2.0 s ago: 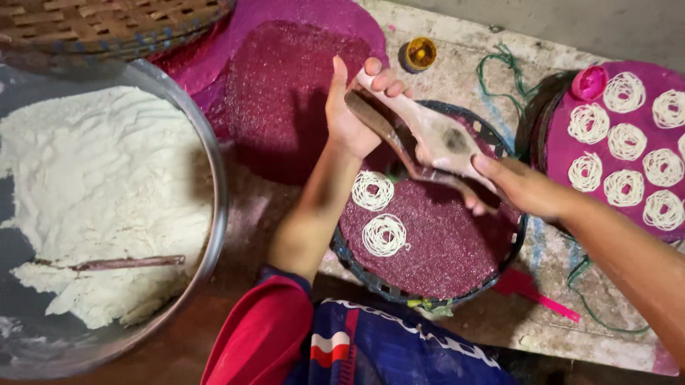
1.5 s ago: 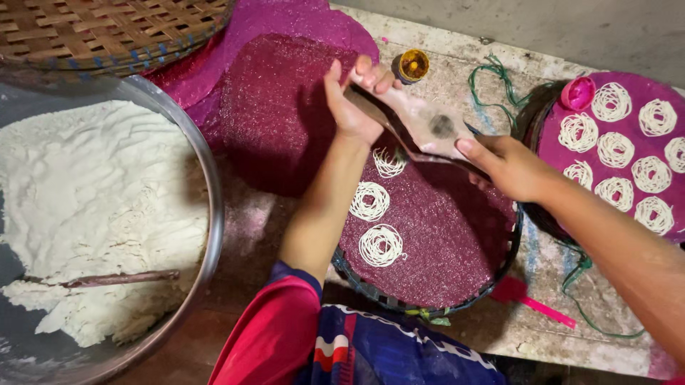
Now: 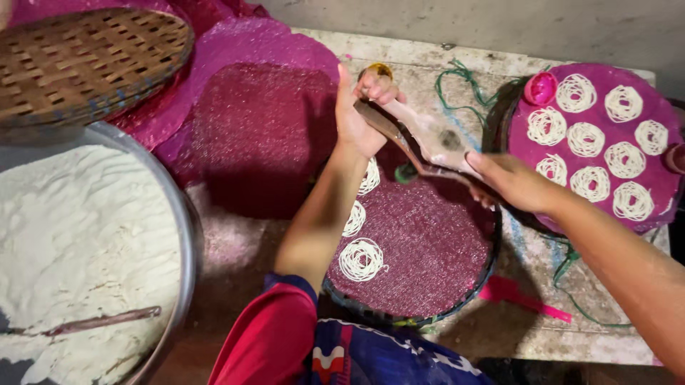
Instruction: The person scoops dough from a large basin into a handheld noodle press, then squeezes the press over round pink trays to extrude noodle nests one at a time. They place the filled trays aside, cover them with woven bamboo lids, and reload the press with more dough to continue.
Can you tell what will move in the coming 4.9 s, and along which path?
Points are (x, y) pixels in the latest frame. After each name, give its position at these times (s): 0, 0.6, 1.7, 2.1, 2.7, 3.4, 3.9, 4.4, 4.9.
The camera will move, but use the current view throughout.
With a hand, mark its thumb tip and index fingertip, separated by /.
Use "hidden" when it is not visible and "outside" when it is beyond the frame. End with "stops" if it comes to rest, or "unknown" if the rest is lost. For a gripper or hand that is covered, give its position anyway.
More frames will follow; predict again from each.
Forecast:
wooden noodle press: (433, 144) (428, 120) (475, 112) outside outside outside outside outside outside
narrow dough spatula: (91, 323) (91, 323) (91, 323) (91, 323) (91, 323) (91, 323) (71, 303) (135, 295) (72, 270)
left hand: (336, 64)/(365, 87) (332, 46)/(358, 72) (386, 146)/(396, 117) outside/(389, 367) outside outside outside outside outside
right hand: (470, 155)/(471, 191) (460, 135)/(465, 148) (497, 153)/(488, 159) outside/(446, 342) (170, 314)/(128, 305) outside (83, 315)/(73, 298) (154, 299)/(129, 299) (70, 276)/(98, 269)

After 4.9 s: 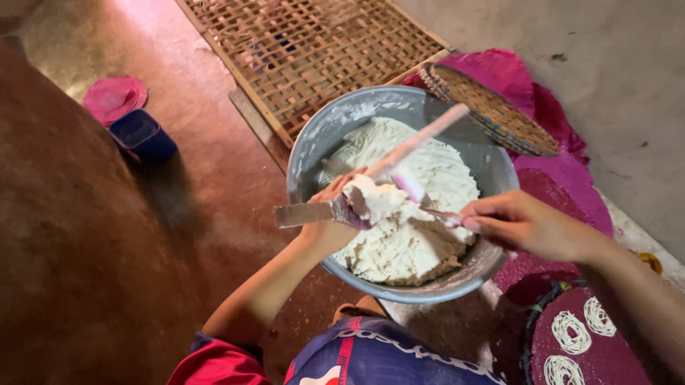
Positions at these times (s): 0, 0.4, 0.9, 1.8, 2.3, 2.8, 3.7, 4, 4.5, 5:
wooden noodle press: (359, 195) (361, 187) (359, 186) (374, 197) (359, 165) (355, 160) (382, 200) (361, 194) (352, 174) (353, 159)
narrow dough spatula: (441, 216) (434, 193) (457, 191) (497, 216) (395, 206) (396, 215) (490, 229) (446, 215) (400, 187) (390, 209)
left hand: (367, 212)/(361, 171) (383, 209)/(379, 188) (362, 197)/(366, 185) (383, 225)/(387, 178) (368, 183)/(364, 149) (360, 182)/(343, 132) (391, 230)/(396, 201) (371, 211)/(377, 171) (367, 193)/(356, 147) (363, 178)/(346, 134)
right hand: (469, 224)/(461, 230) (451, 203)/(453, 196) (475, 207)/(472, 195) (424, 221)/(424, 216) (409, 225)/(399, 197) (404, 226)/(395, 201) (420, 231)/(413, 216) (478, 239)/(461, 224) (436, 224)/(418, 193) (400, 222)/(392, 198)

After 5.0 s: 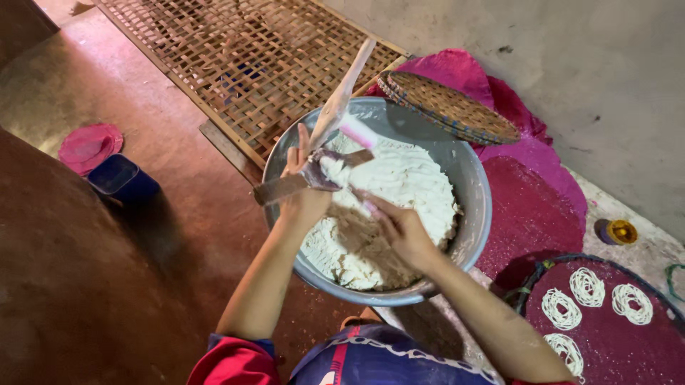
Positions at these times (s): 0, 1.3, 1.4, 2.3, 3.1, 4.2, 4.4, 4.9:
wooden noodle press: (323, 160) outside outside outside outside (681, 379) (655, 340) (648, 329)
narrow dough spatula: (366, 203) (341, 221) stops
left hand: (336, 178)/(313, 138) outside outside (609, 308)/(622, 317) (637, 300)/(662, 314) (619, 262)/(654, 283) (596, 242)/(614, 258) (592, 236)/(607, 250)
right hand: (376, 213)/(365, 191) outside outside outside outside outside outside outside

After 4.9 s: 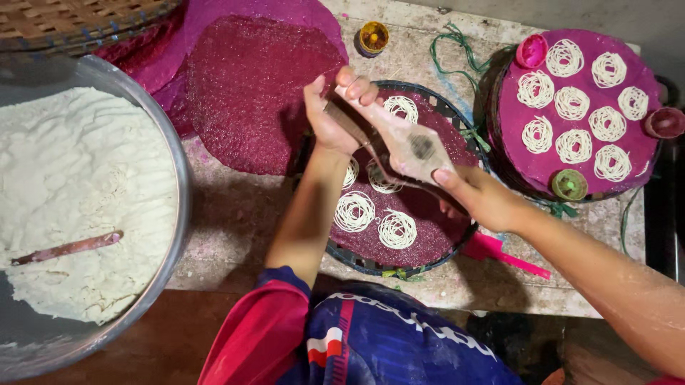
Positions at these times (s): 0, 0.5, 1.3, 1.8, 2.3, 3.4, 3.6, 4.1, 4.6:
wooden noodle press: (407, 150) (420, 141) (446, 148) (454, 125) (455, 116) (455, 177) (441, 174) (441, 175) (462, 165)
left hand: (322, 80)/(341, 88) (346, 81)/(385, 96) (364, 60)/(401, 71) (375, 56)/(394, 78) (379, 42)/(399, 63) (380, 94)/(399, 122) (368, 91)/(387, 121) (373, 96)/(387, 122) (410, 130)/(435, 157)
right hand: (445, 172)/(447, 204) (459, 163)/(454, 185) (491, 162)/(470, 199) (487, 146)/(491, 179) (489, 138)/(493, 166) (490, 196)/(487, 226) (475, 198)/(470, 211) (476, 195)/(473, 212) (497, 189)/(498, 209)

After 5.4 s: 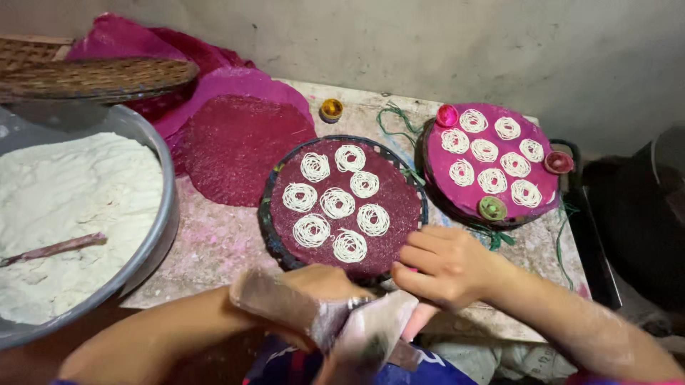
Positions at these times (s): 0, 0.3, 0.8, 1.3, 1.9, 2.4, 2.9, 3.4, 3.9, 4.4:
wooden noodle press: (348, 326) (276, 342) (53, 241) outside outside outside outside outside outside outside
narrow dough spatula: (51, 250) (51, 250) (51, 250) (51, 250) (28, 246) (2, 251) (76, 267) (49, 217) (25, 212) (39, 191)
left hand: (345, 342)/(365, 315) (257, 322)/(280, 305) (53, 279)/(86, 268) outside outside outside outside outside (13, 247)/(11, 214) outside
right hand: (405, 338)/(406, 275) (316, 351)/(340, 322) (102, 172)/(54, 168) outside (50, 252)/(30, 228) (34, 245)/(19, 239) (101, 272)/(109, 265) (60, 210)/(59, 213) (63, 208)/(52, 208) (83, 204)/(58, 190)

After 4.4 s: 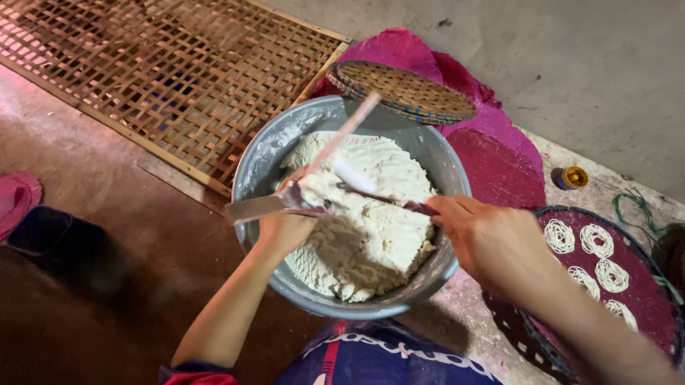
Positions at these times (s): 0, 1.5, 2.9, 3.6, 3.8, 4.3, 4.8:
wooden noodle press: (308, 190) (318, 215) (321, 180) (439, 250) (488, 297) (638, 333) outside
narrow dough spatula: (412, 205) (398, 212) (370, 207) (312, 241) stops
dark round tray with maroon liner: (591, 289) (591, 289) (591, 289) (591, 289) (591, 289) (591, 289) (531, 280)
left hand: (330, 204)/(323, 171) (341, 240)/(337, 194) (312, 189)/(301, 144) (416, 293)/(428, 258) (452, 314)/(456, 287) (627, 365)/(625, 333) (485, 297)/(471, 263)
right hand: (441, 229)/(419, 207) (437, 227)/(405, 208) (378, 221)/(366, 203) (535, 235)/(514, 167) (570, 333)/(561, 294) outside/(629, 382) outside

